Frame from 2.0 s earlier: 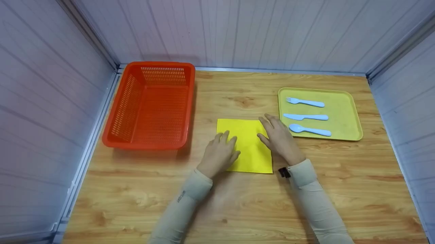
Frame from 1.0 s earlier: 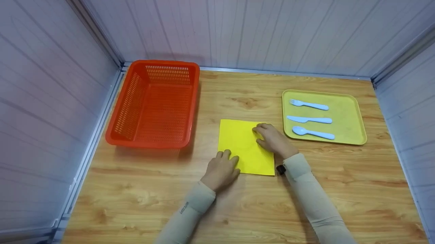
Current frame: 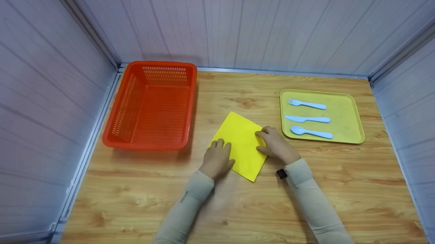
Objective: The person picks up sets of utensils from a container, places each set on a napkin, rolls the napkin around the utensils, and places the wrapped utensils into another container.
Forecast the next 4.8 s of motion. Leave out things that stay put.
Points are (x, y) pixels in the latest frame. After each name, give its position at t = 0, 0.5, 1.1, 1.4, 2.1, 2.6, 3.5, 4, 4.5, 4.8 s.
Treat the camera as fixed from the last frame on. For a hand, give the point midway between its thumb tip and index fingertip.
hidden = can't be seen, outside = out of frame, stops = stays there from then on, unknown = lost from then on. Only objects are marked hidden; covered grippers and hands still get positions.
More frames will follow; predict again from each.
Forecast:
light blue plastic spoon: (311, 133) (311, 133) (311, 133) (311, 133) (311, 133) (311, 133) (312, 132) (310, 130) (291, 125) (279, 120)
left hand: (229, 152) (227, 146) (227, 144) (227, 144) (231, 144) (266, 142) (284, 143) (283, 143) (262, 141) (236, 141)
right hand: (254, 139) (254, 140) (256, 141) (255, 141) (258, 137) (281, 128) (307, 130) (304, 128) (288, 123) (277, 120)

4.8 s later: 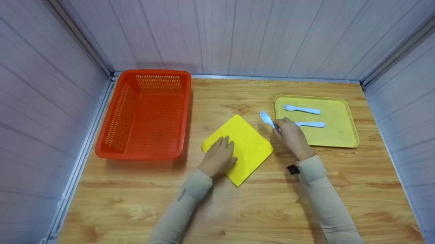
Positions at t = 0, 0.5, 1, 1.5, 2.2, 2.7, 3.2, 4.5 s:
light blue plastic spoon: (274, 127) (248, 129) (235, 130) (231, 131) stops
left hand: (232, 149) (216, 150) (217, 152) (217, 152) (217, 152) (217, 149) (238, 143) (280, 146)
right hand: (272, 126) (245, 125) (234, 127) (230, 130) (229, 130) (231, 126) (255, 124) (300, 122)

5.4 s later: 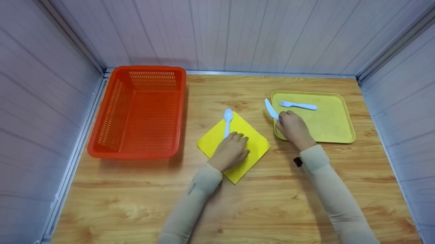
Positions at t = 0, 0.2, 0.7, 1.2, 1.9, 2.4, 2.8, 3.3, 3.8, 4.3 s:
light blue plastic knife: (278, 119) (269, 122) (245, 127) (238, 127) (234, 127) stops
left hand: (246, 143) (232, 141) (219, 147) (218, 149) (218, 149) (218, 149) (223, 145) (259, 141) (276, 143) unknown
right hand: (278, 119) (267, 122) (243, 126) (236, 128) (233, 128) (233, 128) (237, 125) (263, 114) (291, 106) (292, 105)

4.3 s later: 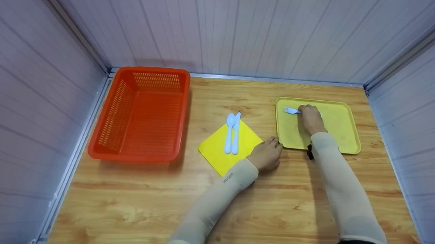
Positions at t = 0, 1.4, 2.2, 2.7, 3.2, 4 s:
light blue plastic fork: (302, 113) (249, 131) (236, 136) stops
right hand: (296, 112) (248, 127) (240, 130) (239, 129) (241, 131) (249, 167)

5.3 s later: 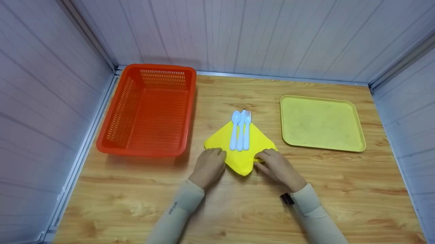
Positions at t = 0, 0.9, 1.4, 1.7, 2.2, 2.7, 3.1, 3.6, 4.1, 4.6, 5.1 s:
yellow napkin: (241, 147) (242, 140) stops
left hand: (218, 158) (217, 150) (218, 144) (218, 141) (217, 139) (224, 138) (243, 150) stops
right hand: (252, 160) (261, 151) (262, 149) (261, 148) (261, 147) (256, 143) (254, 143) (251, 143) (256, 135) (255, 137) (258, 139)

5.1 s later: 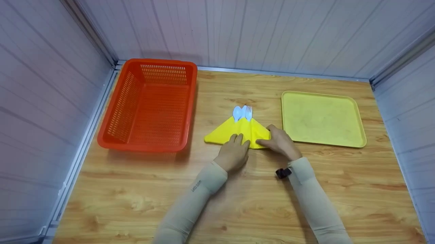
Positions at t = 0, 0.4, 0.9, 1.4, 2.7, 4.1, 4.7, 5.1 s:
left hand: (245, 147) (245, 147) (245, 147) (246, 146) (241, 148) (222, 137) stops
right hand: (259, 135) (264, 142) (258, 138) (250, 135) (244, 132) (232, 138) stops

